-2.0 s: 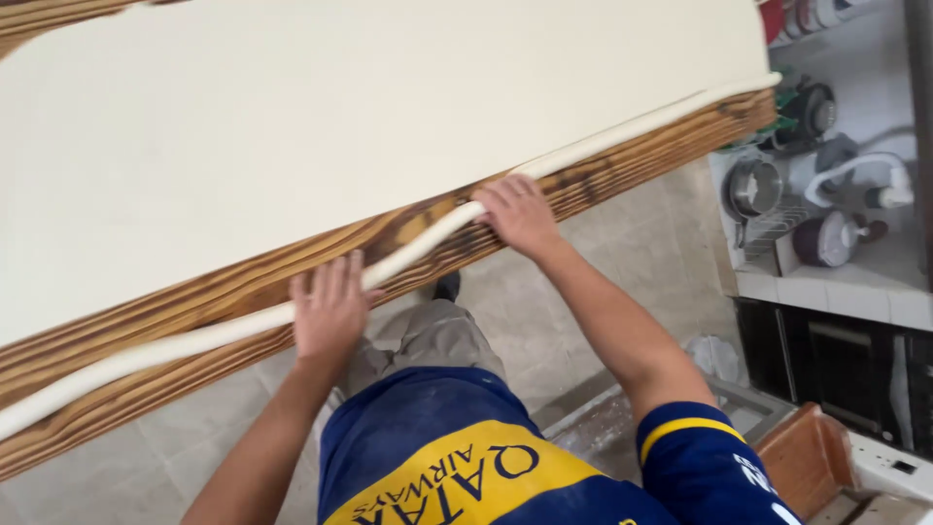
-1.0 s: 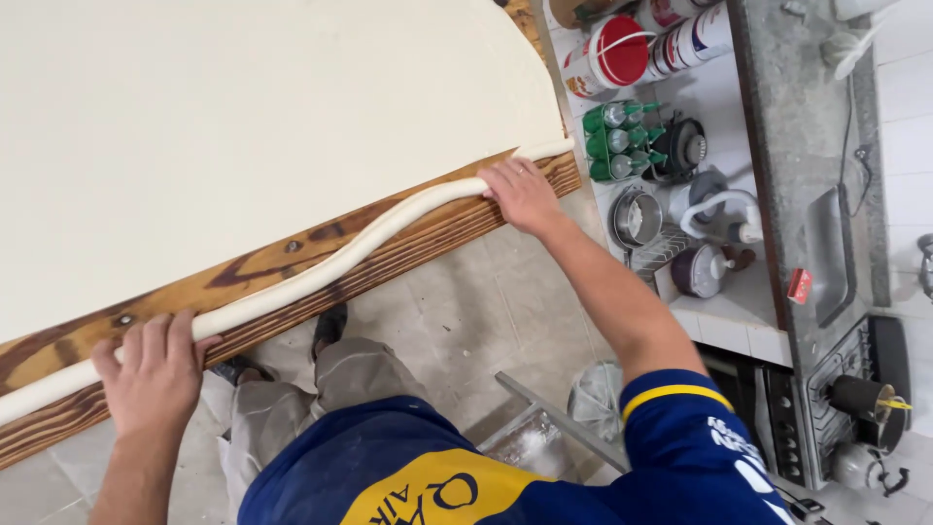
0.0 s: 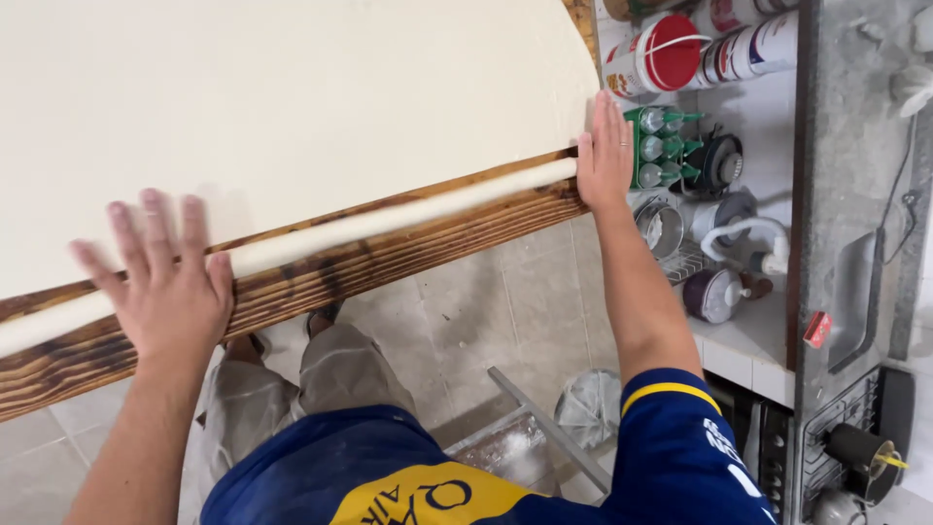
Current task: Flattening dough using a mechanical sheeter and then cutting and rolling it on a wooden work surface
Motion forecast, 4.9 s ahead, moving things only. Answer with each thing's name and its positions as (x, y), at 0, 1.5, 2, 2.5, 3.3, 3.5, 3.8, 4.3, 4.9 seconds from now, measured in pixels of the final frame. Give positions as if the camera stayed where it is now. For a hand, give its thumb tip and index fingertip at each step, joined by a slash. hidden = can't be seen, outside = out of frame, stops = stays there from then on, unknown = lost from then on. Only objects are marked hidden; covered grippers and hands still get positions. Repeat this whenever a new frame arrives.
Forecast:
long dough rope: (219, 267) (322, 248) (231, 261) (128, 279) (45, 304) (27, 307) (41, 323) outside outside
left hand: (225, 249)/(190, 189) (533, 210)/(532, 163) (446, 177)/(427, 131) (317, 261)/(286, 209) (91, 332)/(33, 281) outside outside outside outside
right hand: (588, 134)/(601, 96) (564, 185)/(560, 147) (550, 147)/(557, 106) (311, 247)/(287, 201) (143, 326)/(126, 270) (139, 301)/(119, 244) outside outside outside

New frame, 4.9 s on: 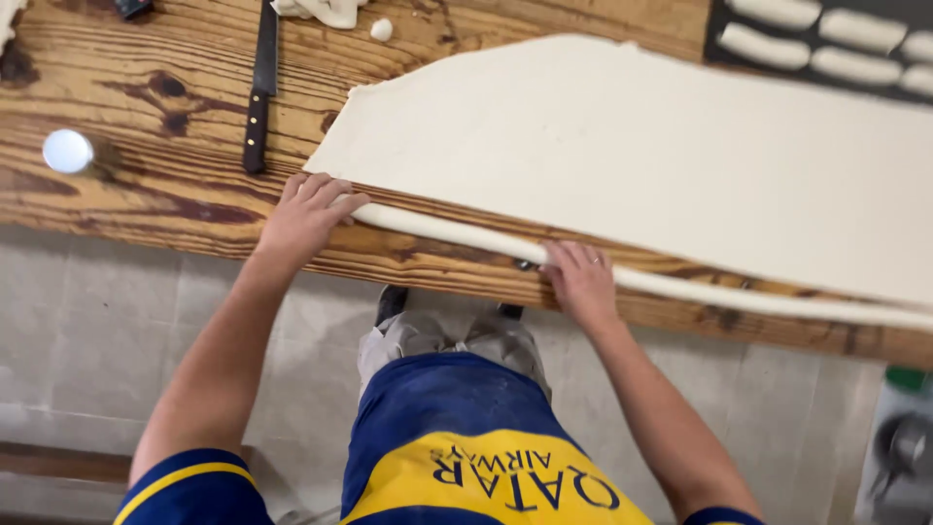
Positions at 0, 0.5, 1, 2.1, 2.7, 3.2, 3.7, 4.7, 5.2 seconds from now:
long dough rope: (656, 284) (627, 275) (614, 277) (557, 269) (547, 259) (555, 255) (549, 255) (560, 258) (547, 245)
small dough end scrap: hidden hidden hidden hidden hidden hidden hidden (254, 210) (256, 181)
left hand: (352, 223)/(361, 198) (312, 221)/(320, 203) (372, 235)/(271, 203) (265, 148)/(282, 110) (239, 179)/(276, 147) (281, 178)/(308, 152) (321, 163)/(335, 127) (315, 218)/(332, 178) (312, 164)/(317, 109)
right hand: (544, 271)/(545, 242) (517, 260)/(524, 236) (484, 307)/(504, 280) (377, 160)/(374, 134) (388, 179)/(376, 156) (393, 188)/(375, 165) (394, 165)/(386, 141) (386, 224)/(394, 186) (365, 171)/(390, 116)

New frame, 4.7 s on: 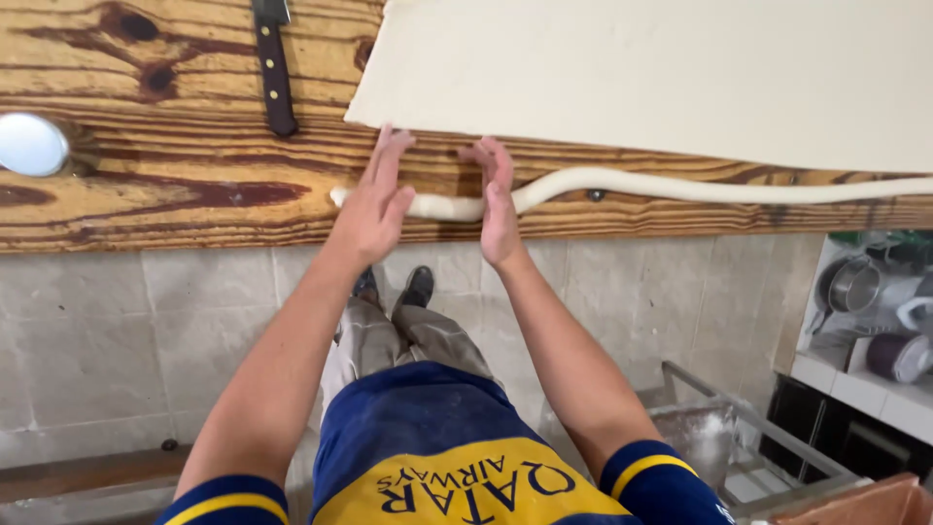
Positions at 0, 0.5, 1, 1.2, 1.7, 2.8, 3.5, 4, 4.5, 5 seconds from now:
long dough rope: (685, 191) (677, 196) (691, 208) (711, 204) (714, 196) (735, 190) stops
small dough end scrap: (338, 197) (332, 160) (341, 201) (334, 176) (336, 188) (289, 172) stops
short dough roll: hidden hidden hidden (408, 166) (408, 203) (410, 193) (409, 192) (406, 202) (413, 187) (390, 178)
left hand: (410, 193)/(413, 140) (401, 129)/(378, 55) (405, 194)/(386, 125) (394, 156)/(361, 78) (388, 156)/(353, 107) (389, 219)/(361, 149) (433, 209)/(417, 145) (377, 212)/(378, 173) (420, 197)/(400, 148) (586, 185)/(498, 165)
right hand: (494, 186)/(484, 138) (452, 126)/(472, 52) (465, 200)/(476, 136) (441, 160)/(459, 92) (457, 194)/(472, 129) (455, 208)/(449, 181) (422, 203)/(417, 152) (439, 216)/(437, 169) (464, 213)/(465, 166) (637, 245)/(647, 219)

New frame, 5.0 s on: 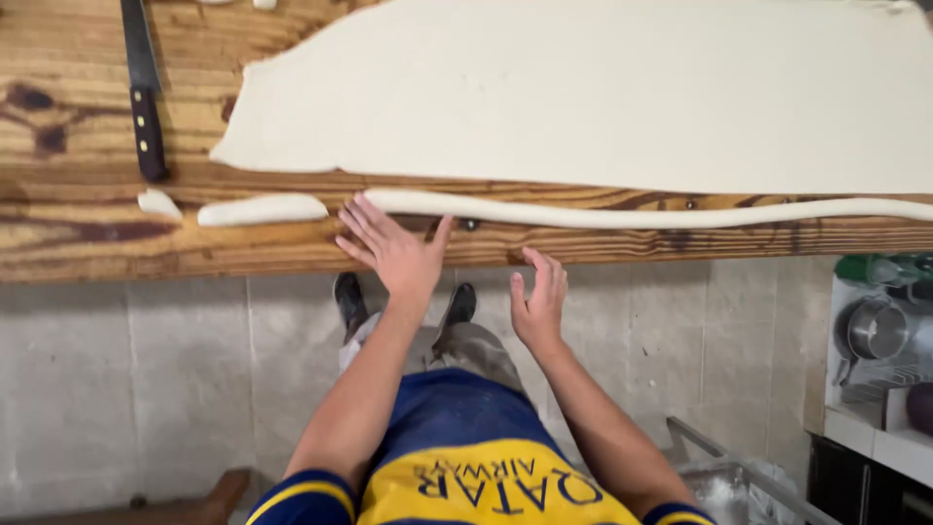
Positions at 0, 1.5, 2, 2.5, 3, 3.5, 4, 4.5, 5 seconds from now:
long dough rope: (663, 220) (666, 226) (664, 214) (645, 224) (633, 222) (623, 223) (628, 218) (632, 221) (707, 216)
short dough roll: hidden hidden hidden hidden hidden hidden (379, 195) (389, 211) (431, 245)
left hand: (456, 217)/(359, 199) (414, 243)/(409, 212) (407, 226)/(404, 198) (406, 228)/(395, 194) (396, 233)/(391, 213) (385, 219)/(382, 194) (385, 210)/(379, 179) (395, 221)/(381, 180) (422, 261)/(423, 230)
right hand: (517, 276)/(524, 249) (446, 199)/(461, 163) (454, 210)/(464, 176) (439, 201)/(449, 160) (447, 177)/(443, 149) (438, 168)/(457, 133) (438, 187)/(451, 144) (431, 208)/(455, 165) (456, 254)/(456, 233)

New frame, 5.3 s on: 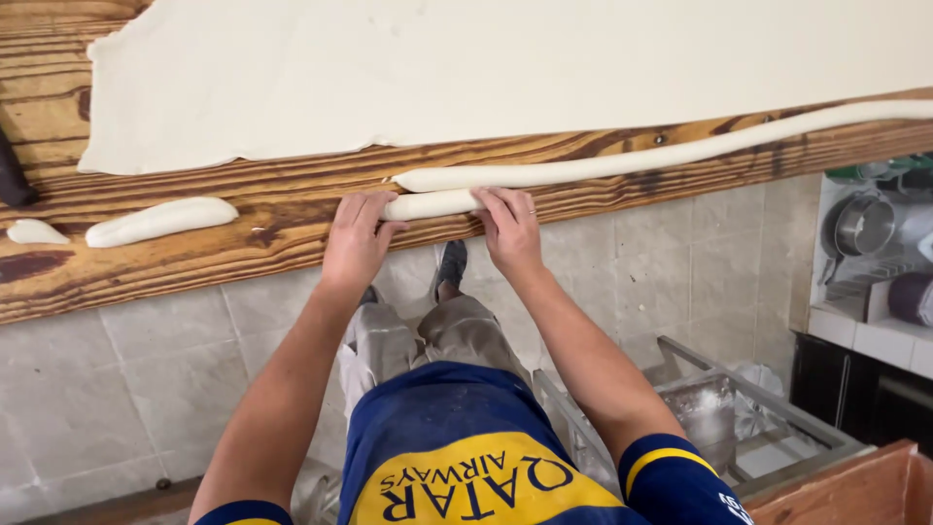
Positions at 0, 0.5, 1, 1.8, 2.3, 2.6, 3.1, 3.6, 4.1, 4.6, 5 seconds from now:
long dough rope: (678, 153) (691, 148) (667, 153) (677, 152) (653, 160) (642, 156) (646, 161) (657, 159) (665, 156) (740, 134) (740, 134)
short dough roll: (430, 204) (435, 206) (464, 204) (349, 208) (341, 205) (332, 205) (296, 213) (304, 208) stops
short dough roll: hidden hidden hidden hidden hidden hidden hidden hidden (437, 187) (413, 199) (430, 206)
left hand: (408, 225)/(394, 196) (401, 219)/(395, 203) (469, 194)/(462, 162) (459, 194)/(459, 180) (446, 197)/(441, 176) (439, 208)/(412, 153) (439, 205)/(413, 149) (442, 204)/(425, 172) (427, 200)/(424, 180) (418, 228)/(389, 186) (418, 249)/(413, 206)
right hand: (472, 210)/(475, 192) (541, 149)/(523, 126) (482, 153)/(498, 111) (516, 149)/(500, 130) (490, 170)/(500, 121) (477, 127)/(484, 82) (472, 158)/(496, 94) (467, 159)/(495, 98) (485, 150)/(495, 106) (458, 217)/(458, 171) (447, 228)/(467, 181)

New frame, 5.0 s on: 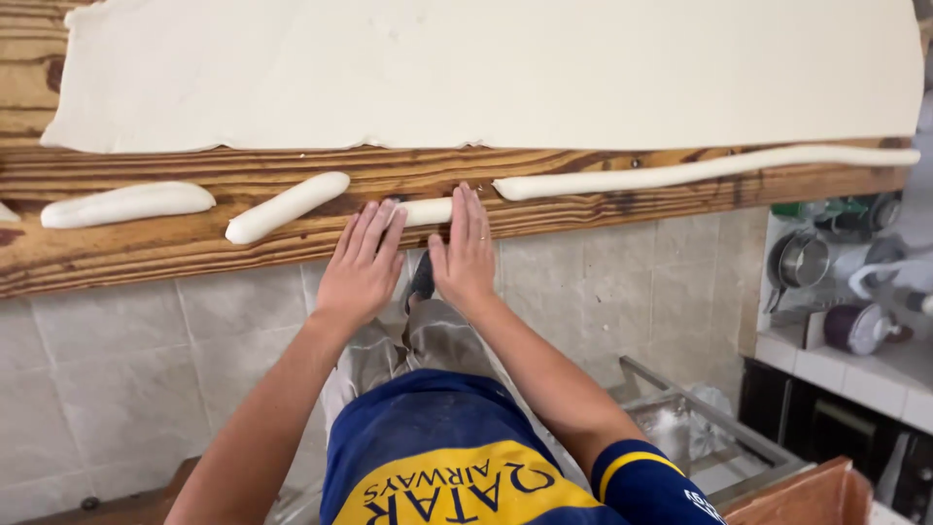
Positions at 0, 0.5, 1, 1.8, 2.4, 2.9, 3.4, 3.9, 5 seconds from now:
long dough rope: (707, 169) (707, 169) (707, 169) (688, 173) (681, 175) (683, 171) (695, 166) (691, 167) (680, 172)
short dough roll: (420, 213) (419, 181) stops
left hand: (404, 256)/(402, 212) (409, 223)/(403, 184) (452, 219)/(448, 186) (506, 214)/(502, 187) (539, 192)/(535, 165) (525, 195)/(532, 158) (530, 191)/(533, 157) (531, 192)/(530, 156) (552, 208)/(545, 173)
right hand: (434, 237)/(456, 191) (497, 219)/(565, 206) (496, 207)/(581, 200) (645, 126)/(630, 100) (608, 134)/(608, 101) (587, 167)/(608, 113) (601, 182)/(603, 145) (593, 177)/(602, 137) (628, 125)/(607, 99)

